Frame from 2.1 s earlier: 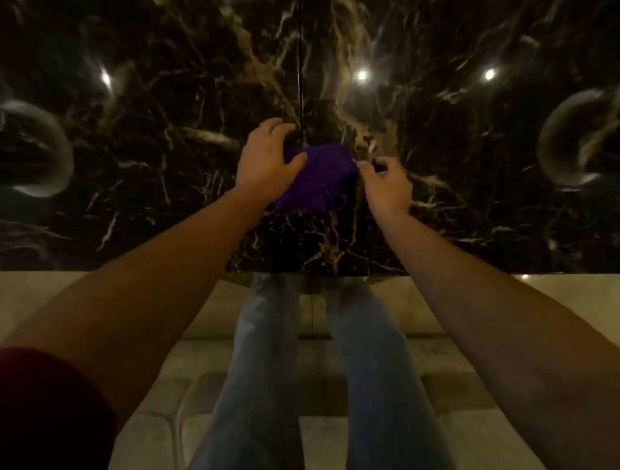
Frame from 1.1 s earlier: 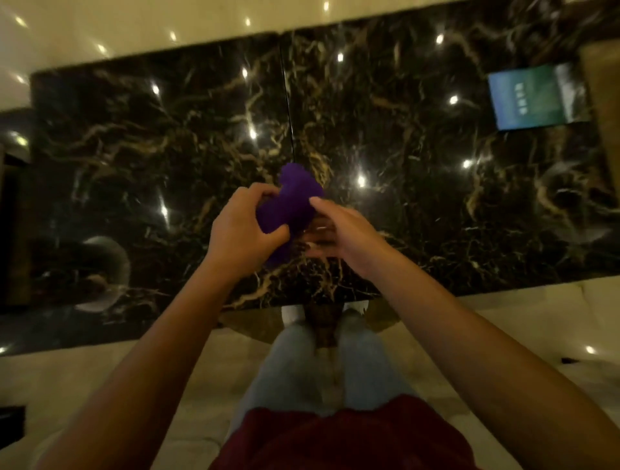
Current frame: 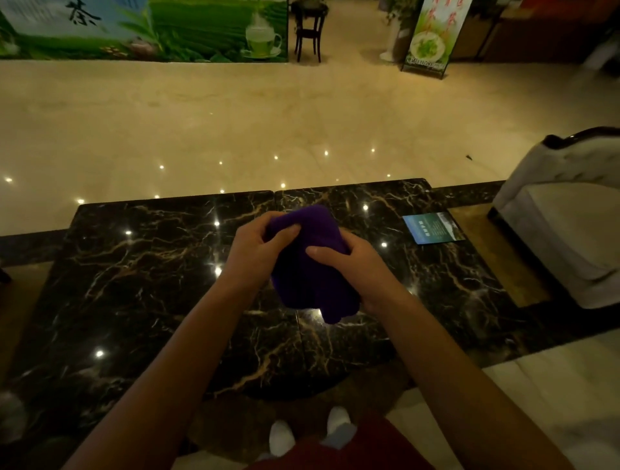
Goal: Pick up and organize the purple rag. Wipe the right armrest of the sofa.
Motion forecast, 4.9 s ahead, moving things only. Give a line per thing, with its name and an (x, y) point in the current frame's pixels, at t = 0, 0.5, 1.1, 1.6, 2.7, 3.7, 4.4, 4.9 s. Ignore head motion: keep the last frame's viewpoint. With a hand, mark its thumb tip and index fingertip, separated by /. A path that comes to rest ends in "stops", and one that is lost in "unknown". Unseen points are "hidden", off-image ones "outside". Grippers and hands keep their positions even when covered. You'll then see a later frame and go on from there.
purple rag: (310, 264) (424, 258) outside outside outside outside outside outside
left hand: (295, 227)/(299, 216) (420, 223)/(430, 210) outside outside outside outside outside outside
right hand: (307, 247)/(310, 233) (422, 259)/(418, 245) outside outside outside outside outside outside

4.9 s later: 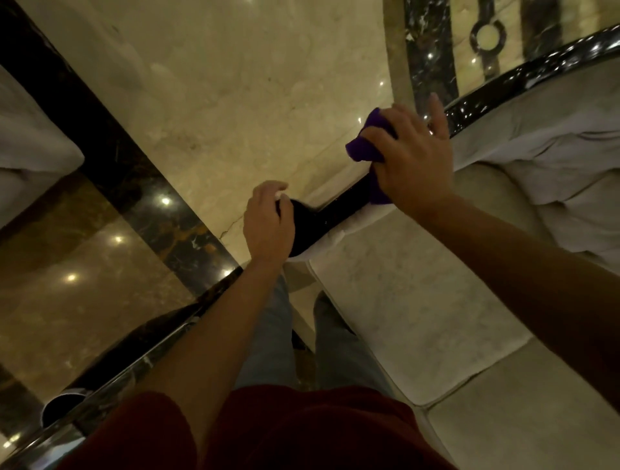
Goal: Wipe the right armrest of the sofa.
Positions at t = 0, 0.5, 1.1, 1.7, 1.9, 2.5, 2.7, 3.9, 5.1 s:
purple rag: (381, 153) (347, 189) (385, 167) (446, 119) (617, 50) (467, 89) (585, 62) outside outside
left hand: (277, 199)/(280, 190) (279, 196)/(281, 202) (300, 177)/(301, 186) (372, 143)/(372, 154) (424, 102)/(417, 122) (436, 76)/(404, 84) (429, 99)/(413, 118) (614, 54)/(611, 2) outside
right hand: (381, 152)/(376, 133) (349, 200)/(340, 176) (376, 162)/(378, 152) (437, 99)/(436, 108) outside (460, 92)/(458, 93) (593, 22)/(590, 27) outside outside

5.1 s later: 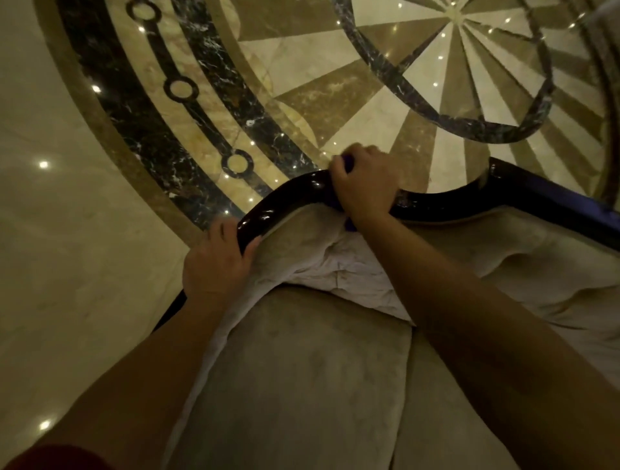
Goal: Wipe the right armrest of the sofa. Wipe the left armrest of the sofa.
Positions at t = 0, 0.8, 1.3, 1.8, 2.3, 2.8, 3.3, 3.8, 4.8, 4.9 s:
purple rag: (351, 189) (479, 207) (532, 284) outside outside outside outside outside outside outside
left hand: (256, 238)/(232, 229) (257, 240)/(228, 233) (227, 262)/(206, 253) outside outside outside outside outside outside outside
right hand: (338, 156)/(347, 161) (458, 189)/(459, 163) (498, 245)/(527, 213) outside outside outside outside outside outside outside

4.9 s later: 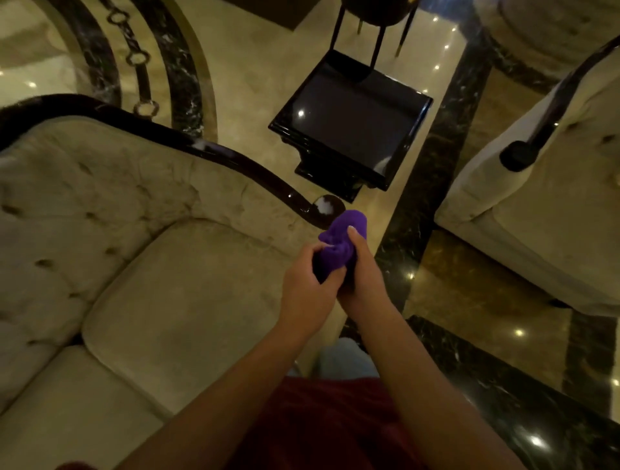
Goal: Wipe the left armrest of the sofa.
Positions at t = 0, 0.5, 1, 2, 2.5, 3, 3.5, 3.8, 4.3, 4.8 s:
purple rag: (341, 244) (347, 187) (350, 177) (315, 196) (270, 178) (260, 170) (189, 137) (150, 122) (178, 135) (128, 107)
left hand: (344, 266)/(336, 248) (296, 194)/(297, 194) (268, 203)/(272, 209) (253, 205)/(261, 216) (241, 198)/(246, 206) (214, 172)/(200, 190) (222, 182)/(208, 191) (215, 172)/(206, 184) (200, 188)/(201, 194) (85, 142)/(60, 130)
right hand: (343, 231)/(335, 241) (345, 168)/(353, 186) (343, 170)/(349, 168) (306, 188)/(310, 197) (263, 181)/(272, 163) (248, 174)/(263, 154) (176, 143)/(185, 114) (140, 131)/(148, 106) (173, 145)/(174, 120) (110, 113)/(125, 96)

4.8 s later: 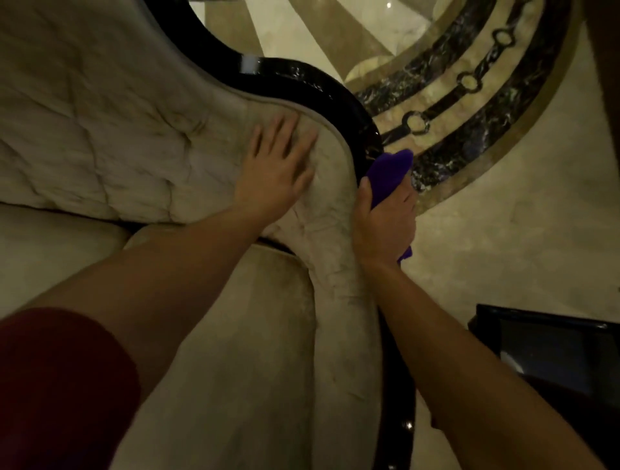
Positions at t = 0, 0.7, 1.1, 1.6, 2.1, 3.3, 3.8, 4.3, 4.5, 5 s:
purple rag: (390, 189) (326, 71) (332, 79) (257, 51) (226, 17) (296, 65) (384, 245) (392, 394) outside outside
left hand: (309, 168)/(308, 131) (270, 161)/(273, 143) outside outside outside outside (225, 107)/(214, 48) (319, 376)/(311, 348) (351, 436)/(349, 441) outside
right hand: (367, 178)/(406, 173) (302, 52)/(331, 66) (307, 56)/(334, 70) (220, 2)/(237, 48) outside/(200, 16) (267, 39)/(290, 48) (367, 256)/(399, 239) (385, 390)/(418, 367) (403, 457)/(419, 443) outside

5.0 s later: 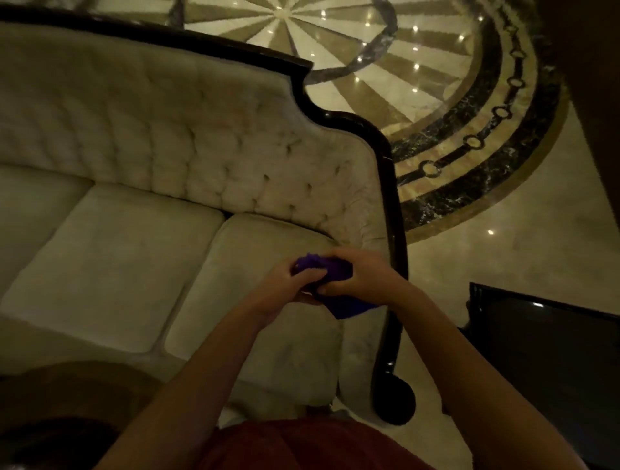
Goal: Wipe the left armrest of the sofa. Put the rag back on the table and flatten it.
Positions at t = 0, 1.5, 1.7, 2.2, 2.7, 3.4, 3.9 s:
purple rag: (331, 284) outside outside outside outside outside outside
left hand: (324, 273)/(322, 266) outside outside outside outside outside outside
right hand: (316, 290)/(314, 260) outside outside outside outside outside outside

